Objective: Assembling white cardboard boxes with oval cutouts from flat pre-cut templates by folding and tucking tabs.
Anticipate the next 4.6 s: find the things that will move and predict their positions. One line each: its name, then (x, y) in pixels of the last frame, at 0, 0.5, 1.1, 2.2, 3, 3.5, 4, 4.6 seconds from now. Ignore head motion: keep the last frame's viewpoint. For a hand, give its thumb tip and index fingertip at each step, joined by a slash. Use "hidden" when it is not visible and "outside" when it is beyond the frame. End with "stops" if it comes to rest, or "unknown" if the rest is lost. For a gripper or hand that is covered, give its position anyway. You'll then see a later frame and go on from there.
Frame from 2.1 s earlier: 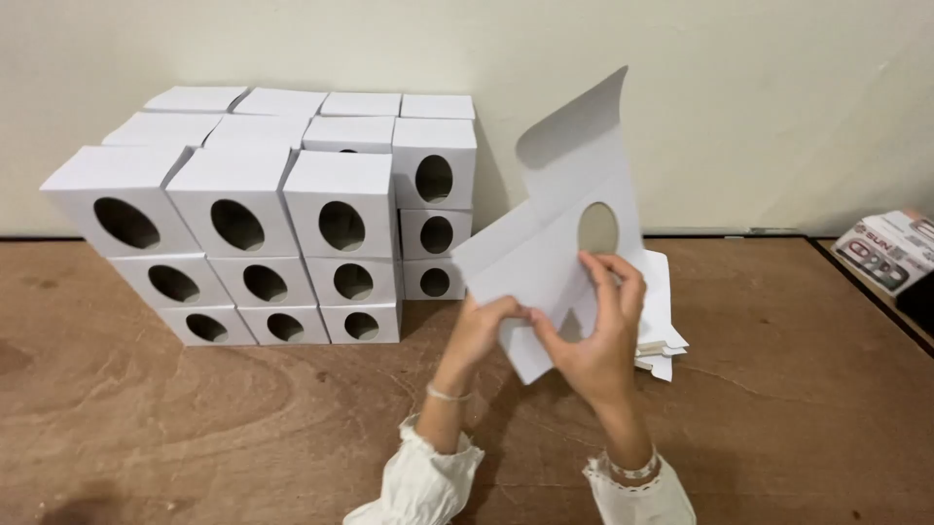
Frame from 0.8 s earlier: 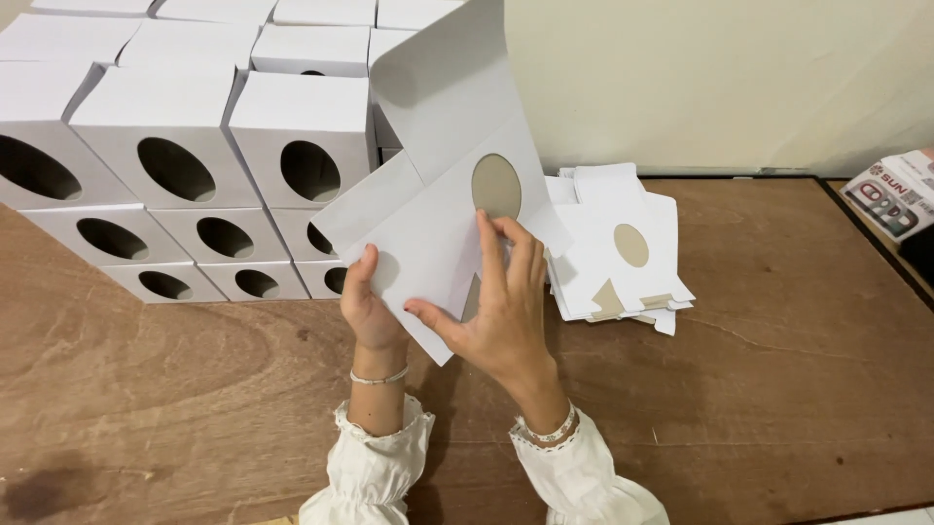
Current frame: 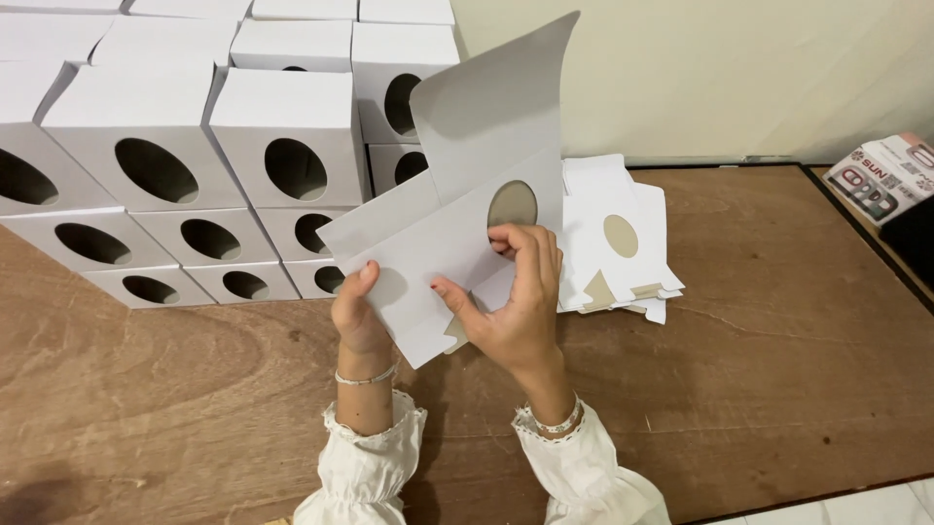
white cardboard box template with oval cutout: (460, 226) (480, 240) (478, 297) (521, 261) (515, 270) (527, 269) (559, 316) (511, 278)
left hand: (368, 262)/(393, 216) (411, 268)/(417, 213) (404, 379)/(453, 228) (378, 237)/(399, 279) (395, 253)/(401, 295) (405, 258)/(408, 294) (469, 427)/(530, 279) (525, 373)/(497, 238)
right hand: (432, 280)/(489, 236) (455, 276)/(491, 261) (500, 378)/(469, 291) (582, 237)/(584, 226) (623, 226)/(599, 279) (630, 222)/(629, 280) (661, 235)/(649, 268) (562, 283)/(566, 261)

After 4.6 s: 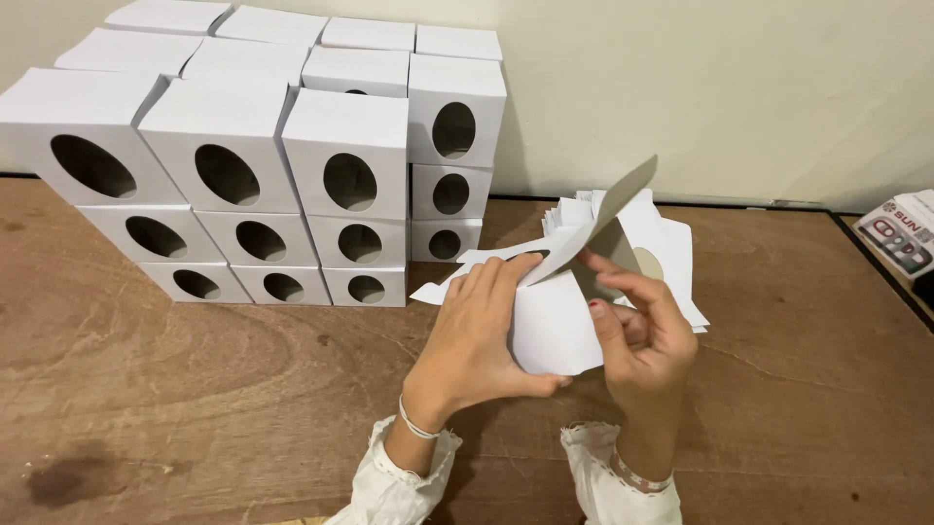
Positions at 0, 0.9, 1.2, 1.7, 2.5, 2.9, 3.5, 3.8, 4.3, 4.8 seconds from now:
white cardboard box template with oval cutout: (552, 299) (519, 278) (522, 278) (536, 286) (556, 315) (532, 367) (531, 336) (502, 335) (518, 340) (502, 375)
left hand: (560, 391)/(540, 260) (553, 324)/(506, 246) (540, 335)/(510, 248) (545, 349)/(533, 264) (487, 365)/(493, 239) (488, 283)/(529, 260) (528, 341)/(517, 327) (490, 302)/(483, 304) (519, 303)/(503, 314) (521, 322)/(507, 333)
right hand: (601, 307)/(606, 286) (530, 320)/(534, 297) (523, 296)/(524, 310) (539, 290)/(535, 313) (647, 346)/(648, 324) (592, 409)/(596, 343) (513, 342)/(528, 335) (543, 322)/(551, 285) (557, 297)/(562, 313) (555, 326)/(542, 311)

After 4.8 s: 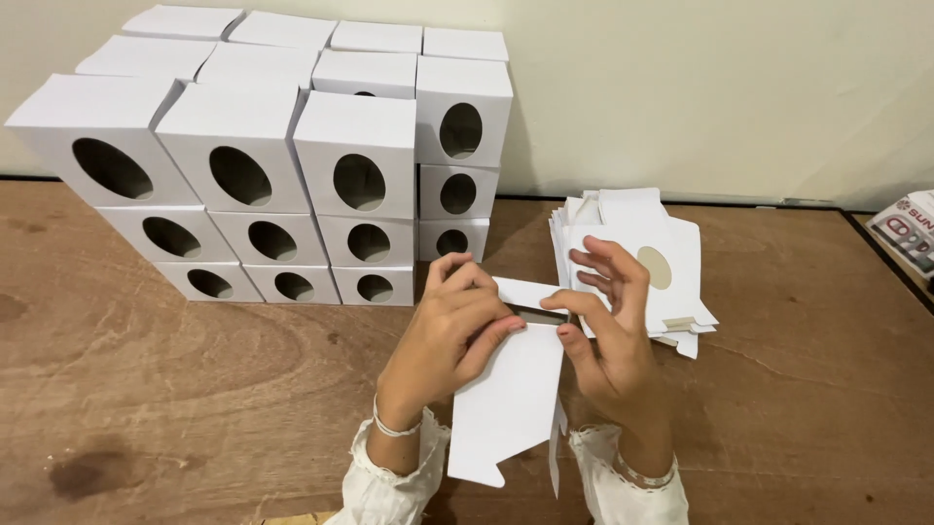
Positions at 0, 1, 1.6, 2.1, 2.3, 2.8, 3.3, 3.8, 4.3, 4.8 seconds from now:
white cardboard box template with oval cutout: (508, 372) (561, 392) (552, 390) (541, 376) (539, 402) (556, 418) (538, 384) (524, 419) (516, 414) (523, 411)
left hand: (527, 320)/(513, 331) (518, 388)/(530, 325) (532, 332)/(531, 283) (527, 337)/(555, 291) (530, 341)/(556, 303) (559, 368)/(556, 300) (544, 343)/(546, 314) (547, 346)/(543, 344) (547, 350)/(544, 352) (549, 354)/(528, 347)
right hand: (561, 324)/(547, 309) (637, 301)/(717, 269) (573, 319)/(590, 277) (577, 330)/(588, 299) (581, 332)/(587, 307) (577, 352)/(595, 308) (571, 333)/(567, 319) (558, 344)/(555, 344) (558, 345)/(557, 346) (573, 344)/(577, 347)

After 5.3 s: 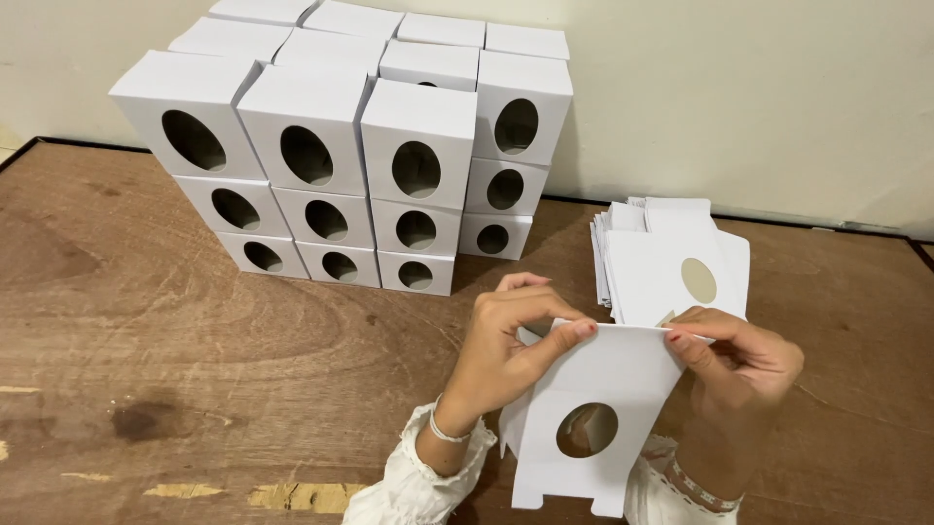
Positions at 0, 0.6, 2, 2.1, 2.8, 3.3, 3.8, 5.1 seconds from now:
white cardboard box template with oval cutout: (591, 408) (579, 394) (570, 403) (577, 411) (584, 415) (588, 423) (587, 415) (603, 360)
left hand: (594, 327)/(592, 334) (575, 306)/(584, 309) (605, 335)/(597, 339) (603, 329)/(605, 337) (604, 337)/(573, 340) (581, 326)/(572, 328) (571, 304)/(533, 323) (589, 399)/(593, 246)
right hand: (670, 330)/(677, 327) (682, 316)/(669, 316) (619, 330)/(615, 332) (623, 328)/(619, 332) (615, 327)/(637, 341) (647, 329)/(645, 333) (642, 307)/(657, 318) (719, 282)/(724, 280)

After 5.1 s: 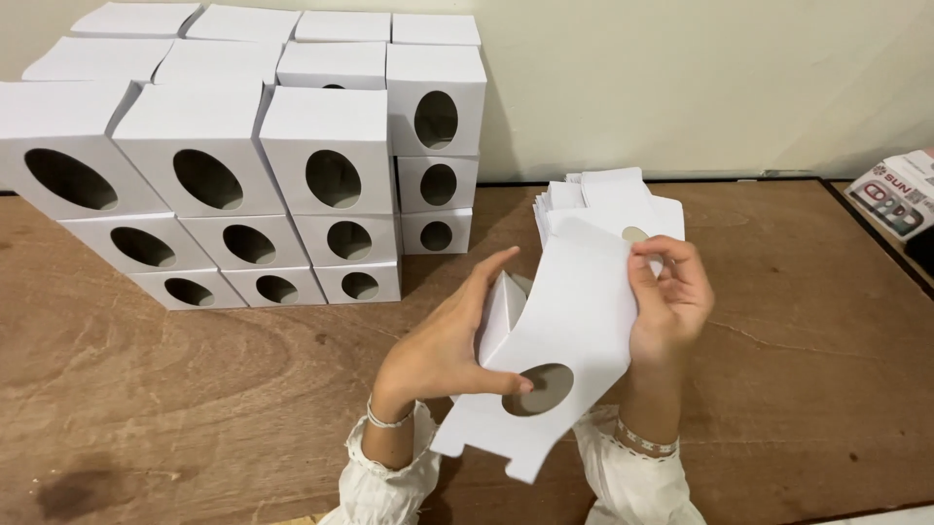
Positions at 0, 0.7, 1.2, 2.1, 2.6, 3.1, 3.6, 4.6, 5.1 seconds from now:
white cardboard box template with oval cutout: (543, 350) (530, 340) (541, 359) (539, 334) (519, 307) (525, 332) (542, 339) (531, 331) (531, 333)
left hand: (530, 394)/(515, 238) (548, 336)/(562, 286) (545, 320)/(541, 317) (507, 321)/(506, 286) (513, 367)/(457, 217) (541, 385)/(518, 268) (554, 396)/(539, 287) (566, 375)/(550, 279) (562, 377)/(562, 293)
right hand: (643, 254)/(647, 252) (572, 328)/(531, 281) (547, 318)/(541, 311) (607, 313)/(580, 307) (588, 343)/(567, 334) (605, 284)/(587, 276) (586, 300)/(566, 282) (570, 277)/(571, 275) (568, 281)/(572, 258)

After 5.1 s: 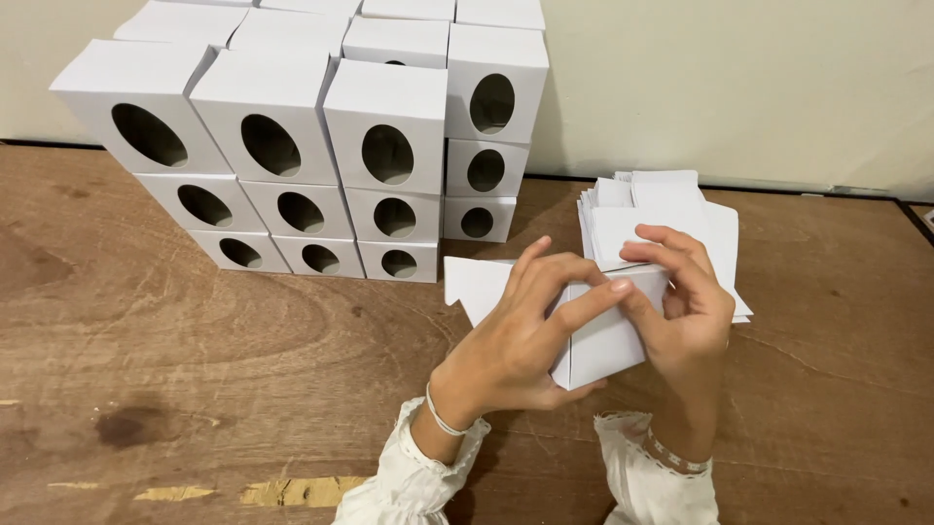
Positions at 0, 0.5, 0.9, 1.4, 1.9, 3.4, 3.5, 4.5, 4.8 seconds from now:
white cardboard box template with oval cutout: (576, 327) (584, 304) (584, 298) (579, 304) (568, 298) (615, 350) (611, 351) (597, 363) (599, 363)
left hand: (603, 375)/(620, 288) (559, 300)/(564, 248) (550, 308)/(559, 303) (546, 307)/(553, 300) (548, 324)/(553, 314) (587, 399)/(566, 398) (580, 407)/(575, 398) (502, 238)/(505, 303) (486, 257)/(489, 320)
right hand: (620, 278)/(626, 255) (667, 299)/(633, 279) (685, 322)/(671, 312) (668, 333)/(656, 319) (652, 335)/(648, 330) (759, 328)/(669, 321) (748, 341)/(656, 317) (708, 269)/(667, 334) (692, 248)/(634, 309)

